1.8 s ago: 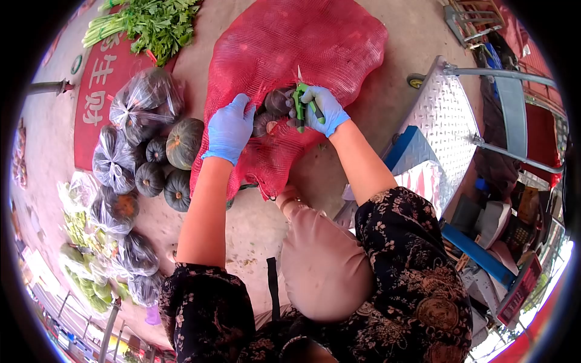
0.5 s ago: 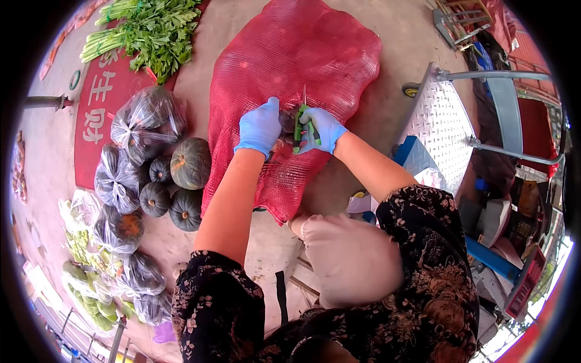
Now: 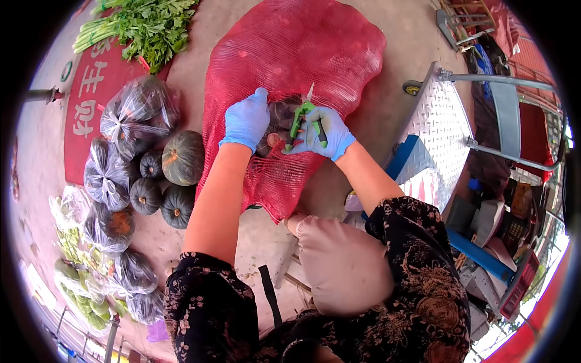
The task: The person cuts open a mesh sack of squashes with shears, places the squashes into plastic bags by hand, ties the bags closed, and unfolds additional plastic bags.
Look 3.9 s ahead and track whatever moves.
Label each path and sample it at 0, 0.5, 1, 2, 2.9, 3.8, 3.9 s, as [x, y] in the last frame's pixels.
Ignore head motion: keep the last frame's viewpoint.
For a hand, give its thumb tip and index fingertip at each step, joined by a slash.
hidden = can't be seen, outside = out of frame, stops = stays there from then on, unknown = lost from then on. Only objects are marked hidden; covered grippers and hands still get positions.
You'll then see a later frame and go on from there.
green-handled shears: [305, 114] [317, 91] [318, 130] [311, 63] [318, 84] [310, 49] [313, 39]
left hand: [262, 104]/[259, 99] [268, 100]/[262, 97] [249, 90]/[247, 84] [252, 93]/[249, 86] [245, 87]/[241, 80] [243, 85]/[239, 80] [243, 81]/[239, 76]
right hand: [308, 117]/[296, 111] [322, 92]/[307, 88] [322, 140]/[301, 129] [310, 57]/[298, 58] [317, 94]/[309, 81] [312, 43]/[305, 42] [311, 36]/[305, 35]

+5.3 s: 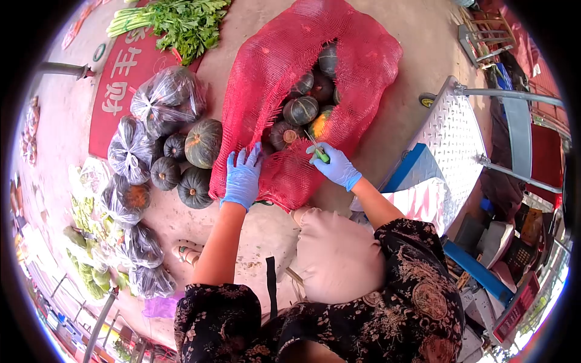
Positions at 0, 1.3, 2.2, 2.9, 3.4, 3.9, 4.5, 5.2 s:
red mesh sack of squashes: [304, 102] [288, 304] [333, 114] [327, 67] [337, 68] [335, 68] [331, 72] [324, 72]
green-handled shears: [319, 151] [420, 300] [414, 109] [341, 62] [343, 43] [347, 41] [347, 40] [357, 34]
left hand: [253, 175]/[261, 156] [165, 323]/[155, 310] [249, 198]/[250, 188] [297, 46]/[296, 33] [291, 36]/[292, 27] [287, 37]/[289, 28] [283, 35]/[285, 25] [276, 26]/[278, 17]
right hand: [314, 161]/[312, 153] [431, 303]/[422, 298] [414, 114]/[399, 103] [343, 67]/[330, 61] [341, 45]/[333, 41] [347, 42]/[340, 39] [347, 34]/[341, 34] [354, 33]/[348, 29]

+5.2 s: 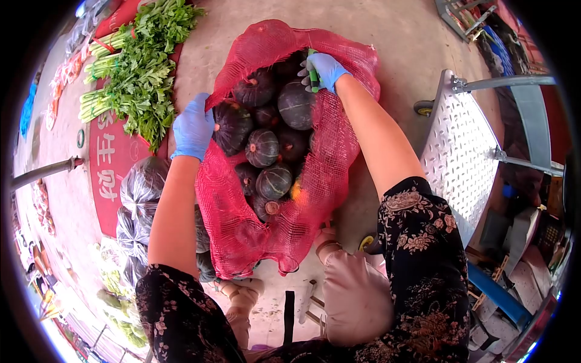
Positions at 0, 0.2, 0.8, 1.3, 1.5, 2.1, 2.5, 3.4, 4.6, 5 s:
red mesh sack of squashes: [280, 143] [280, 142] [284, 150] [284, 161] [282, 168] [277, 154] [277, 167] [280, 153] stops
green-handled shears: [312, 67] [332, 82] [356, 158] [345, 200] [336, 203] [322, 194] [325, 196] [460, 257] [457, 279] [457, 279]
pink-and-white striped pack of plastic bags: [439, 236] [439, 236] [439, 236] [439, 236] [439, 236] [439, 236] [439, 236] [411, 260] [415, 237] [420, 237]
left hand: [205, 108]/[204, 95] [192, 99]/[193, 84] [233, 169]/[224, 141] [284, 246]/[266, 226] [263, 243]/[244, 231] [222, 180]/[211, 181] [230, 225]/[227, 212] [437, 305]/[439, 299] [429, 297]/[432, 291] [402, 316]/[404, 305]
right hand: [307, 69]/[301, 63] [330, 93]/[320, 90] [355, 173]/[356, 160] [343, 212]/[350, 205] [332, 214]/[338, 209] [324, 204]/[330, 192] [328, 211]/[326, 196] [454, 267]/[453, 259] [432, 262]/[433, 258] [466, 274]/[469, 267]

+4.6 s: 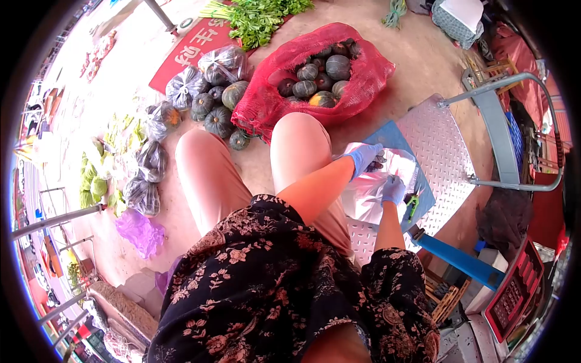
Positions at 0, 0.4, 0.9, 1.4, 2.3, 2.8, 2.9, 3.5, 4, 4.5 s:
pink-and-white striped pack of plastic bags: [381, 184] [384, 175] [388, 178] [388, 169] [406, 162] stops
clear plastic bag: hidden hidden hidden [362, 171] [219, 60] [200, 75] [209, 63] [221, 58] [210, 59] [209, 50]
left hand: [382, 144]/[385, 155] [358, 138]/[361, 141] [363, 171]/[368, 159] [362, 145]/[370, 150] [189, 71]/[198, 55] [162, 80]/[159, 75] [168, 64]/[165, 58] [206, 54]/[211, 53] [184, 58]/[185, 57] [151, 75]/[155, 72]
right hand: [390, 178]/[392, 178] [417, 166]/[420, 168] [354, 168]/[358, 161] [351, 165]/[364, 155] [246, 57]/[242, 63] [227, 42]/[225, 45] [223, 43]/[223, 44] [229, 45]/[240, 52] [237, 55]/[249, 56] [281, 9]/[277, 17]

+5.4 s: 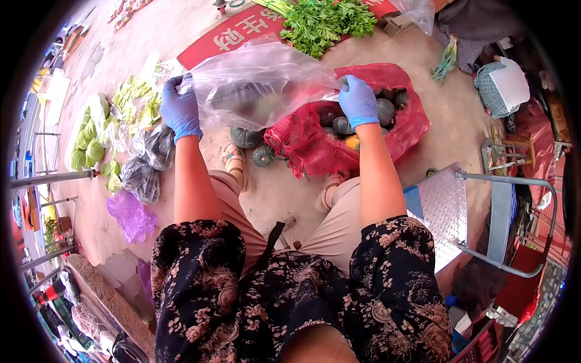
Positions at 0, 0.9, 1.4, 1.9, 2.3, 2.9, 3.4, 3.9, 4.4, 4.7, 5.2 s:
clear plastic bag: [259, 86] [216, 149] [243, 154] [243, 154] [243, 154] [243, 154] [214, 150] [203, 149] [187, 149] stops
large green squash with orange streaks: [274, 107] [274, 107] [274, 107] [274, 103] [274, 91] [235, 128] [210, 155] [197, 141] [171, 128] stops
left hand: [189, 78]/[182, 80] [185, 158]/[186, 160] [208, 123]/[203, 114] [263, 94]/[270, 99] [258, 83]/[268, 90] [221, 173]/[208, 151] [193, 167]/[203, 169] [193, 156]/[196, 153] [165, 158]/[167, 155] [159, 156]/[161, 154] [163, 160]/[166, 157]
right hand: [344, 85]/[344, 80] [256, 149]/[262, 133] [292, 97]/[289, 101] [280, 89]/[285, 96] [285, 83]/[278, 88] [250, 126]/[242, 131] [229, 154]/[223, 161] [224, 143]/[217, 152] [206, 158]/[209, 157] [202, 146]/[199, 135] [226, 144]/[225, 144]

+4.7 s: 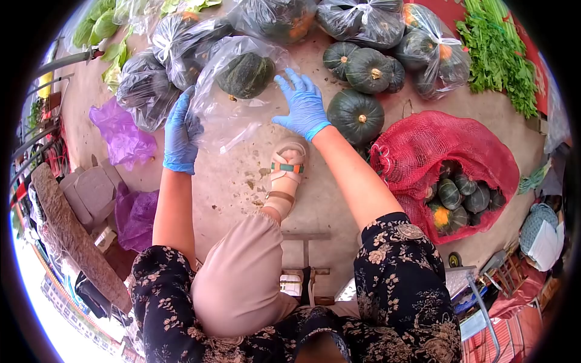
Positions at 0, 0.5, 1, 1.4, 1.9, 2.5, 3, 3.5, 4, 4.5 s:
clear plastic bag: [236, 93] [244, 98] [237, 100] [239, 89] [277, 93] [266, 108] [227, 99] [276, 97] [229, 93] [229, 134]
large green squash with orange streaks: [245, 75] [245, 75] [245, 75] [257, 82] [263, 88] [312, 114] stops
left hand: [187, 99]/[193, 89] [193, 107]/[200, 102] [203, 112]/[180, 97] [270, 104]/[247, 66] [280, 110]/[262, 77] [231, 137]/[186, 117] [155, 93]/[163, 84] [252, 136]/[241, 99] [210, 112]/[204, 102] [236, 169]/[235, 141]
right hand: [279, 106]/[284, 83] [323, 132]/[323, 132] [304, 81]/[314, 64] [284, 95]/[286, 98] [328, 98]/[328, 100] [324, 96]/[328, 79] [278, 119]/[307, 73] [290, 109]/[272, 101] [342, 120]/[342, 115] [323, 128]/[328, 111]

